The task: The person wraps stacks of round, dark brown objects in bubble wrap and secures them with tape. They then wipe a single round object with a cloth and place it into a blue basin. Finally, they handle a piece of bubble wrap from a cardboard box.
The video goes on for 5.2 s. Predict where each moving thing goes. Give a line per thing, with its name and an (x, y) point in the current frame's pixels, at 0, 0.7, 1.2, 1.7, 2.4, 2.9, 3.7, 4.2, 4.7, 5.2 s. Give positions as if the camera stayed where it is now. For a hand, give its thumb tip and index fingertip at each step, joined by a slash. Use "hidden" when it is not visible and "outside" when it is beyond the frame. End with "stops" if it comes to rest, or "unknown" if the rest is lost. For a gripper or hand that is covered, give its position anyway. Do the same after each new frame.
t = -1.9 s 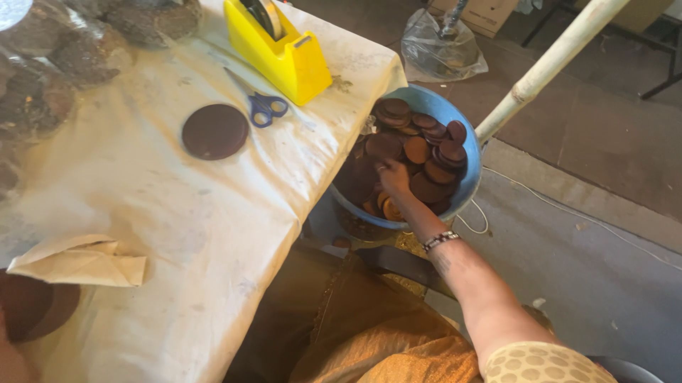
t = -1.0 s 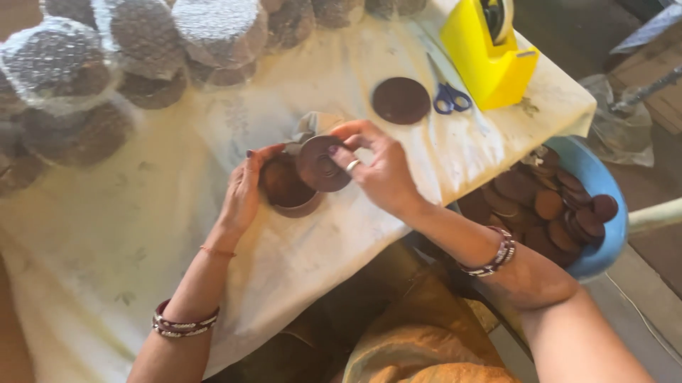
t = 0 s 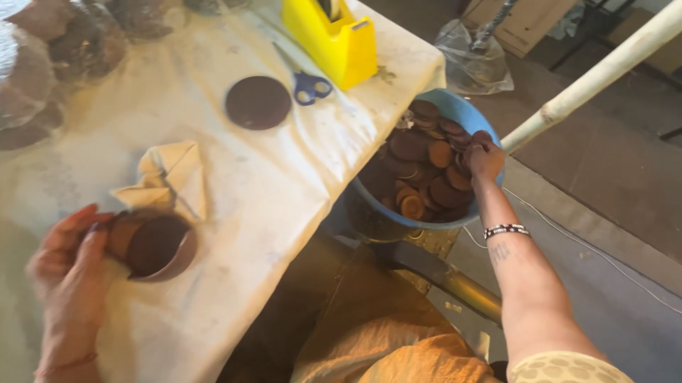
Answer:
round brown coaster holder: (153, 246) (154, 270) (154, 270) (154, 270) (181, 248) (178, 250) (156, 252) (147, 258) stops
pair of dark brown round coasters: (481, 141) (476, 139) (460, 123) (467, 122) (303, 162) (163, 256) (154, 250) stops
right hand: (474, 145)/(474, 143) (473, 136)/(480, 134) (459, 118)/(462, 115) (467, 120)/(472, 120) (314, 165)/(306, 151) (193, 258)/(166, 254) (443, 143)/(441, 139) (407, 169)/(406, 156) (411, 169)/(414, 159) (369, 158)/(372, 146)

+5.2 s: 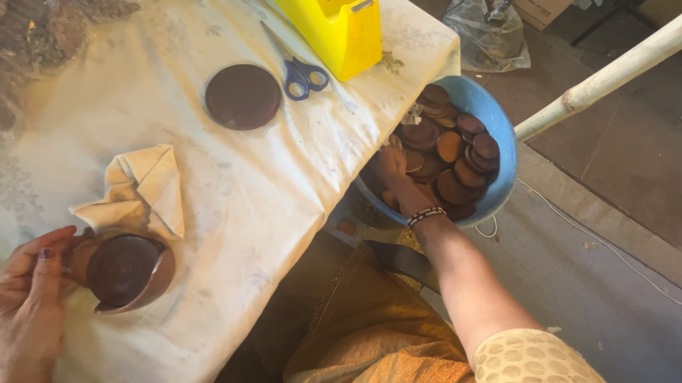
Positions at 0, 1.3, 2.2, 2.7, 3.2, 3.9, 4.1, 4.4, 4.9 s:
round brown coaster holder: (123, 273) (101, 307) (124, 271) (128, 265) (133, 272) (125, 274) (126, 277) (116, 279) (128, 275)
left hand: (49, 249)/(69, 233) (74, 249)/(109, 237) (64, 238)/(89, 224) (56, 245)/(75, 230) (63, 247)/(78, 232) (68, 243)/(81, 226) (69, 244)/(83, 227) (51, 247)/(65, 233) (79, 238)/(92, 224)
right hand: (371, 155)/(374, 142) (156, 237)/(157, 229) (437, 138)/(441, 129) (389, 153)/(396, 140) (399, 128)/(401, 125) (391, 156)/(401, 141) (392, 158)/(397, 142) (415, 159)/(418, 150) (459, 146)/(442, 144)

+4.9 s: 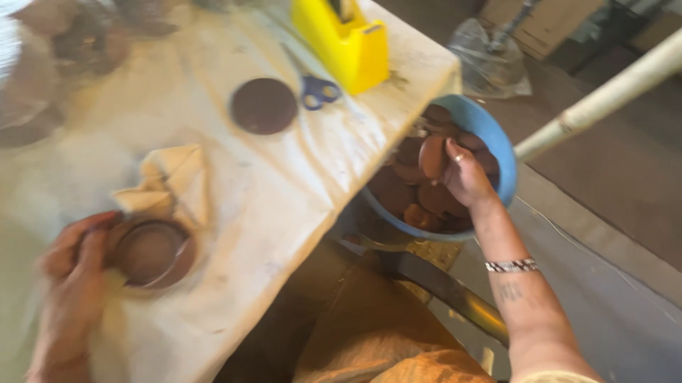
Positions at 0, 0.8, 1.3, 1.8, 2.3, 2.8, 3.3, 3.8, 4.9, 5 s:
round brown coaster holder: (150, 253) outside outside outside outside outside outside outside (67, 226) (67, 227)
reddish brown round coaster: (433, 157) outside outside outside outside outside outside outside (68, 207) (67, 209)
beige wiping cloth: (167, 185) (167, 185) (167, 185) (149, 153) (140, 112) stops
left hand: (97, 232)/(109, 219) (93, 224)/(125, 212) (141, 247)/(128, 211) (98, 221)/(100, 205) outside (59, 234)/(71, 231) (66, 239)/(65, 219) outside/(20, 201) (103, 237)/(60, 211) (111, 246)/(65, 220)
right hand: (450, 143)/(434, 143) (183, 245)/(160, 244) (206, 210)/(197, 204) (170, 145)/(147, 140) (26, 251)/outside (96, 306)/(64, 282) (85, 284)/(61, 267) (176, 297)/(91, 271) (88, 108)/(97, 131) (86, 108)/(98, 131)

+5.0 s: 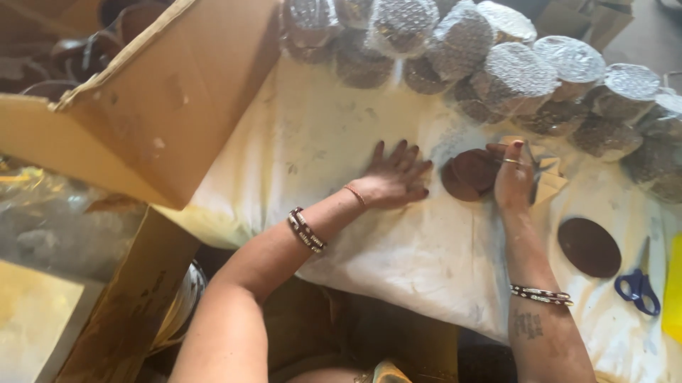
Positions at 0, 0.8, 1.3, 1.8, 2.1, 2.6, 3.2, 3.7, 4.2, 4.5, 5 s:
clear piece of bubble wrap: hidden hidden hidden hidden hidden hidden (111, 234) (106, 228) (105, 229) (108, 229) (111, 251)
left hand: (425, 192)/(427, 160) (63, 226)/(59, 230) (124, 240)/(113, 216) (92, 207)/(92, 205) (120, 198)/(91, 190) (109, 224)/(91, 214) (84, 234)/(95, 215) (87, 223)/(99, 210) (89, 224)/(100, 213) (102, 218)/(106, 207) (70, 211)/(78, 196)
right hand: (520, 142)/(490, 149) (513, 136)/(492, 148) (511, 137)/(494, 150) (511, 138)/(495, 150) (509, 138)/(492, 149) (508, 138)/(493, 150) (533, 142)/(509, 145) (333, 176)/(334, 183) (154, 277)/(140, 253) (137, 267)/(135, 246) (165, 297)/(163, 287)

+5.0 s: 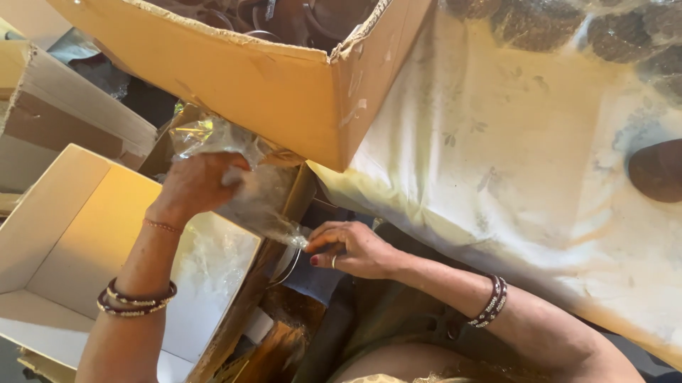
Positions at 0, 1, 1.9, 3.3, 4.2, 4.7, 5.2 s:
clear piece of bubble wrap: (264, 213) (286, 202) (310, 207) (547, 151) (604, 151) (601, 136) (604, 145)
left hand: (229, 172)/(236, 158) (259, 211)/(275, 183) (264, 210)/(262, 159) (566, 149)/(596, 101) (612, 123)/(600, 117) (580, 97)/(582, 80) (599, 109)/(581, 107)
right hand: (312, 264)/(307, 253) (333, 213)/(336, 198) (363, 233)/(361, 223) (619, 147)/(616, 131) (618, 154)/(622, 138) (665, 138)/(660, 141) (646, 138)/(631, 152)

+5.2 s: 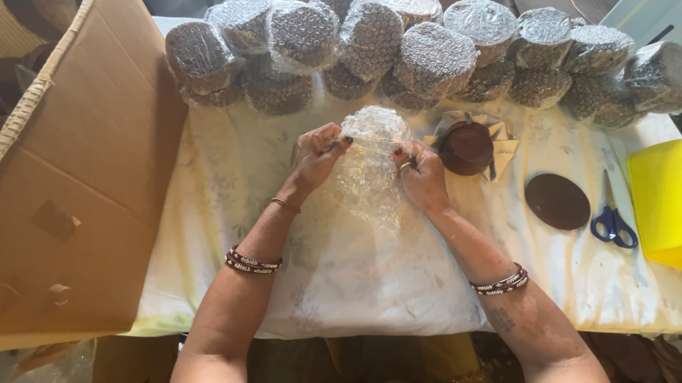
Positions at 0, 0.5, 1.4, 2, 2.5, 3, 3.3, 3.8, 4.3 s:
clear piece of bubble wrap: (372, 163) (383, 168) (388, 183) (382, 178) (383, 185) (379, 177) (384, 177) (381, 171) (381, 171)
left hand: (351, 138)/(342, 139) (367, 156)/(356, 145) (377, 155)/(369, 156) (363, 148)/(368, 136) (372, 157)/(370, 153) (341, 124)/(340, 126) (356, 139)/(353, 127) (356, 142)/(347, 134) (349, 133)/(351, 130)
right hand: (395, 149)/(394, 160) (395, 149)/(398, 134) (396, 154)/(391, 153) (396, 151)/(394, 137) (399, 144)/(391, 149) (412, 137)/(401, 152) (412, 138)/(405, 150) (387, 156)/(384, 155) (390, 152)/(387, 152)

